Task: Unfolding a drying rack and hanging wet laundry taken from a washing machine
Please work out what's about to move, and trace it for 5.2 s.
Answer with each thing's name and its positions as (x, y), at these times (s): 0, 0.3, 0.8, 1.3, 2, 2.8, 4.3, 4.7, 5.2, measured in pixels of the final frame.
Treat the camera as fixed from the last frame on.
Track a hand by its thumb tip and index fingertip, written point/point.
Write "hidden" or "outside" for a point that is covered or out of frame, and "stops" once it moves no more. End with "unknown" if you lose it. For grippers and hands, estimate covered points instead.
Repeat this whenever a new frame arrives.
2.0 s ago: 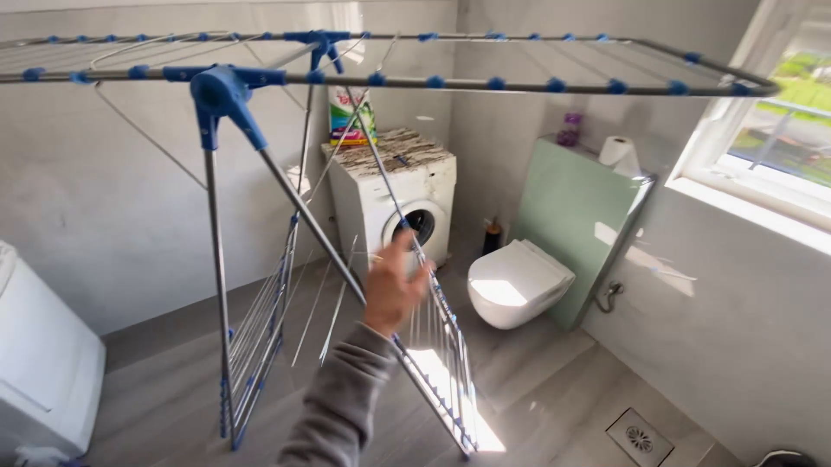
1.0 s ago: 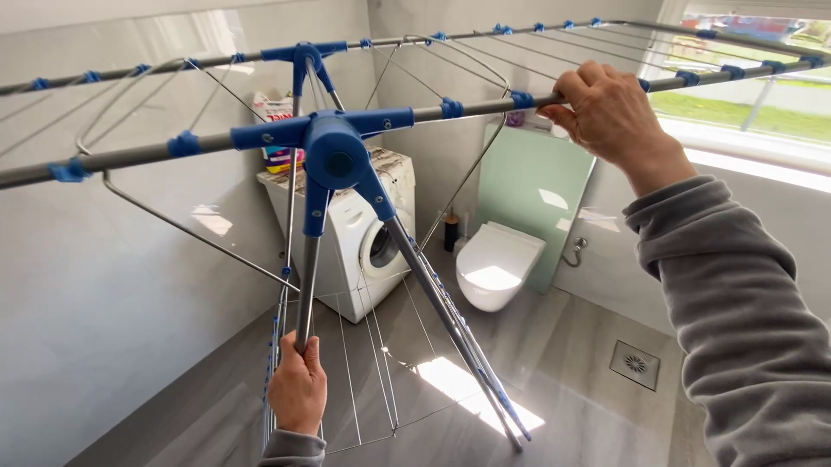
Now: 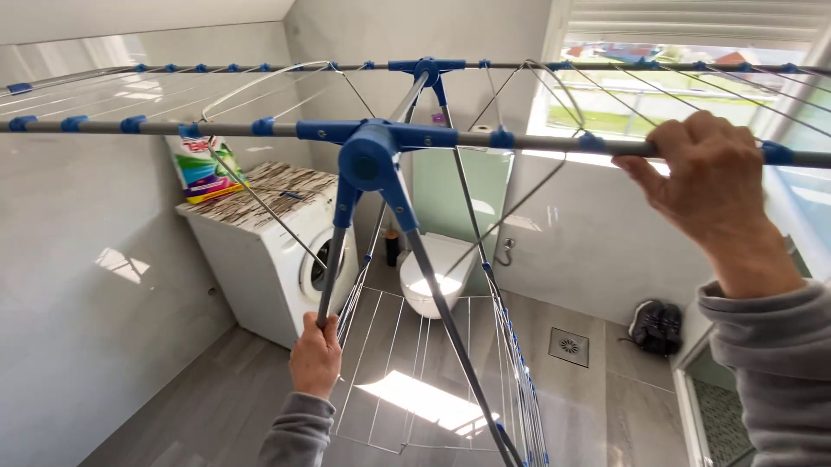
metal drying rack with blue joints: (409, 240) (415, 226) (406, 218) (414, 224) (654, 267) hidden hidden hidden hidden
left hand: (332, 316)/(324, 329) (340, 285)/(332, 297) (333, 269)/(321, 275) (333, 265)/(321, 272) (587, 461)/(578, 440) unknown
right hand: (618, 161)/(663, 149) (598, 158)/(644, 146) (568, 143)/(608, 137) (559, 145)/(594, 136) outside unknown

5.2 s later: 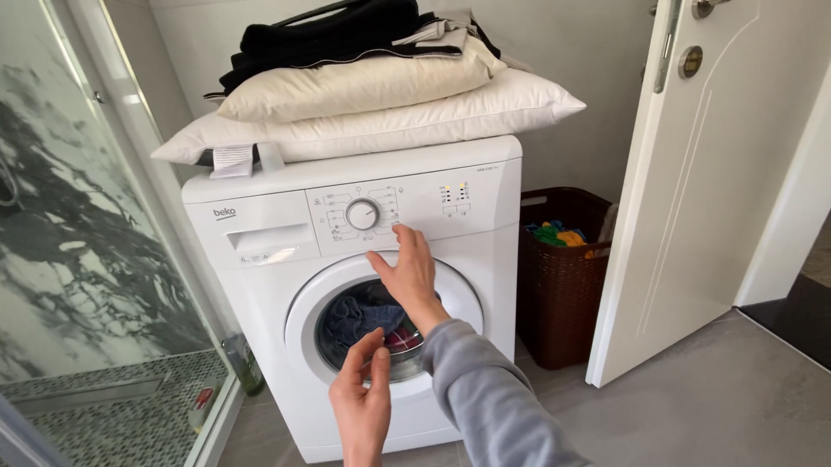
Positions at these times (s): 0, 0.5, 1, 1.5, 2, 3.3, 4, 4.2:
round washing machine dial: (362, 214) (363, 219) (366, 213) (369, 214) (373, 213) (379, 212) stops
left hand: (381, 352)/(381, 332) (314, 326)/(314, 307) (334, 340)/(331, 327) (347, 346)/(343, 331) (348, 346)/(343, 330) (346, 350)/(344, 336) stops
right hand: (370, 253)/(393, 228) (339, 235)/(379, 218) (347, 220)/(381, 213) (351, 220)/(383, 210) (356, 225)/(382, 201) (355, 226)/(386, 206) (367, 225)/(379, 201) (371, 228)/(376, 199)

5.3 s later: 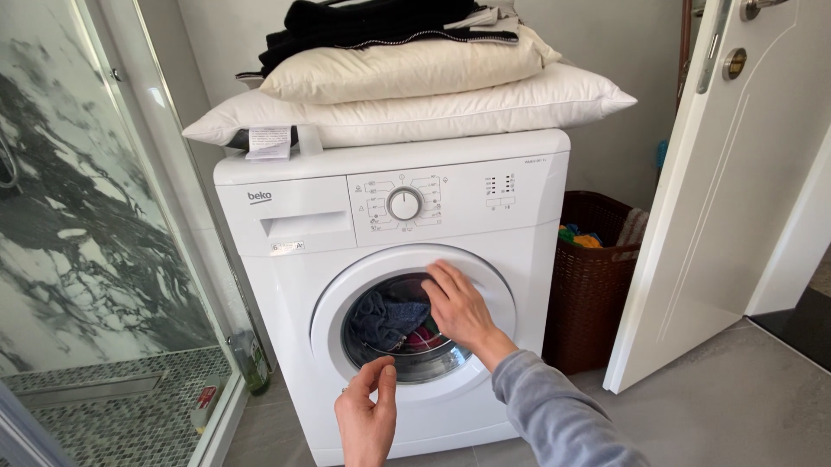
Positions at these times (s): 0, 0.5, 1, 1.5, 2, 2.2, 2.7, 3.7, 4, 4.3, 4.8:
round white washing machine door: (410, 323) (410, 323) (423, 324) (420, 330) (438, 345) (464, 368) (354, 434) (252, 414) stops
blue garment with striped trim: (387, 319) (387, 319) (387, 319) (387, 319) (387, 319) (387, 319) (387, 319) (379, 326) (383, 331) (390, 355) (403, 369)
left hand: (388, 370)/(393, 363) (444, 449)/(433, 442) (451, 464)/(441, 453) (459, 453)/(449, 441) (446, 400)/(435, 383) (424, 368)/(411, 353) outside/(283, 421) (393, 393)/(373, 394) (392, 335)/(361, 354) (390, 386)/(374, 386) (404, 432)/(405, 417)
right hand: (434, 293)/(424, 283) (475, 352)/(469, 344) (474, 355)/(470, 345) (471, 346)/(470, 342) (469, 423)/(468, 409) (542, 364)/(546, 350) (421, 416)/(418, 424) (382, 344)/(390, 337) (394, 386)/(400, 383) (410, 345)/(415, 343) (417, 339)/(419, 328)

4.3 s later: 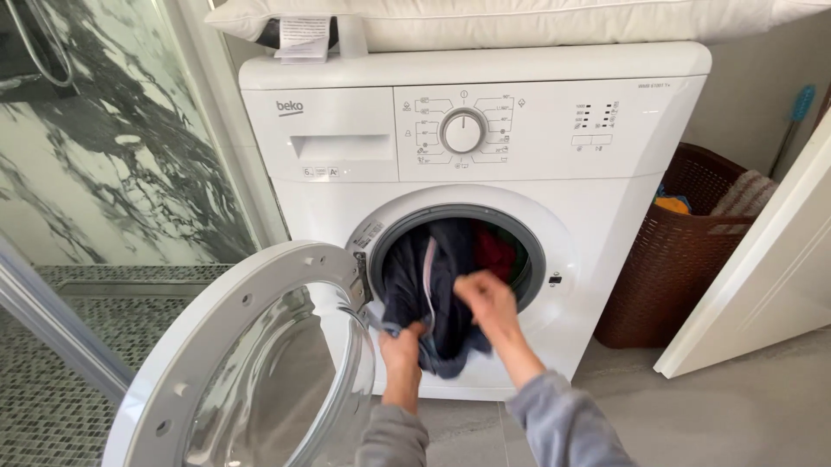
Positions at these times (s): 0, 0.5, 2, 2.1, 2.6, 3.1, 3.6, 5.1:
blue garment with striped trim: (428, 296) (441, 313) hidden hidden hidden hidden hidden hidden
left hand: (425, 327)/(408, 324) (435, 377)/(437, 360) unknown
right hand: (452, 290)/(458, 288) (460, 284)/(464, 273) unknown

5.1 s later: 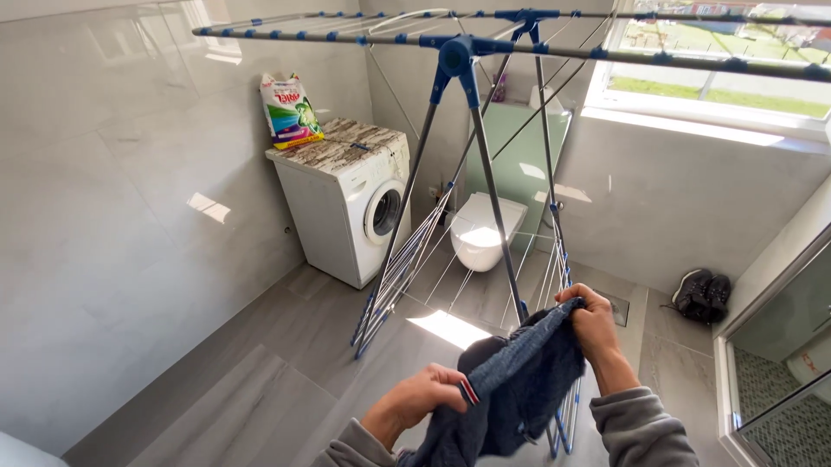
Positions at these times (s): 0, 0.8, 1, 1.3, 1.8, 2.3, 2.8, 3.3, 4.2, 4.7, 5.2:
blue garment with striped trim: (513, 383) (340, 394) (323, 379) (331, 377) (332, 390) (331, 434) (330, 405) (332, 366) (322, 346) (452, 397) outside
left hand: (462, 409)/(474, 405) (318, 357)/(331, 337) (319, 364)/(318, 331) (329, 362)/(306, 329) (320, 359)/(300, 358) (312, 379)/(286, 377) (274, 381)/(310, 346) (253, 350)/(285, 314) (278, 303)/(309, 292) (440, 346)/(445, 345) (700, 437)/(685, 440)
right hand: (572, 320)/(562, 305) (366, 395)/(356, 378) (338, 409)/(348, 367) (322, 408)/(334, 356) (354, 372)/(346, 329) (367, 340)/(365, 312) (373, 348)/(366, 324) (388, 356)/(381, 319) (343, 426)/(366, 372) (456, 446)/(456, 435) (735, 422)/(708, 377)

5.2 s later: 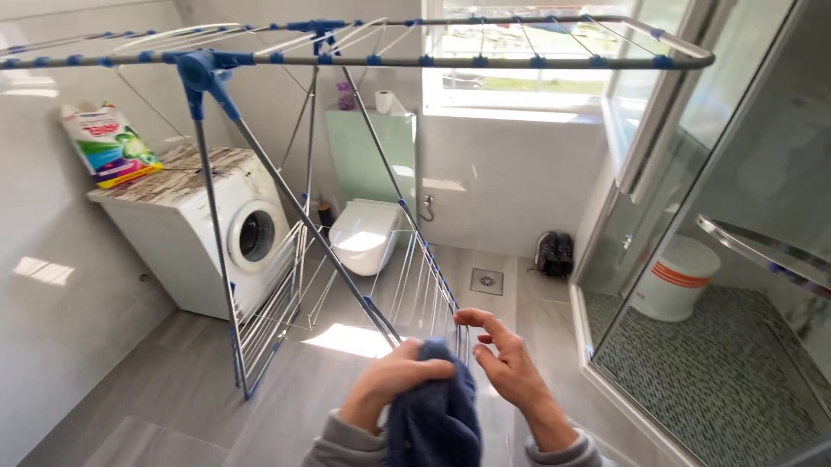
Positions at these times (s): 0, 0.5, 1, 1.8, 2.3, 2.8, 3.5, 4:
blue garment with striped trim: (435, 409) (502, 354) (474, 331) (744, 444) outside outside outside outside
left hand: (452, 370)/(449, 377) (510, 322)/(496, 323) (480, 313)/(464, 303) (743, 438)/(729, 409) outside unknown
right hand: (479, 350)/(457, 319) (518, 326)/(512, 321) (478, 292)/(481, 292) outside unknown

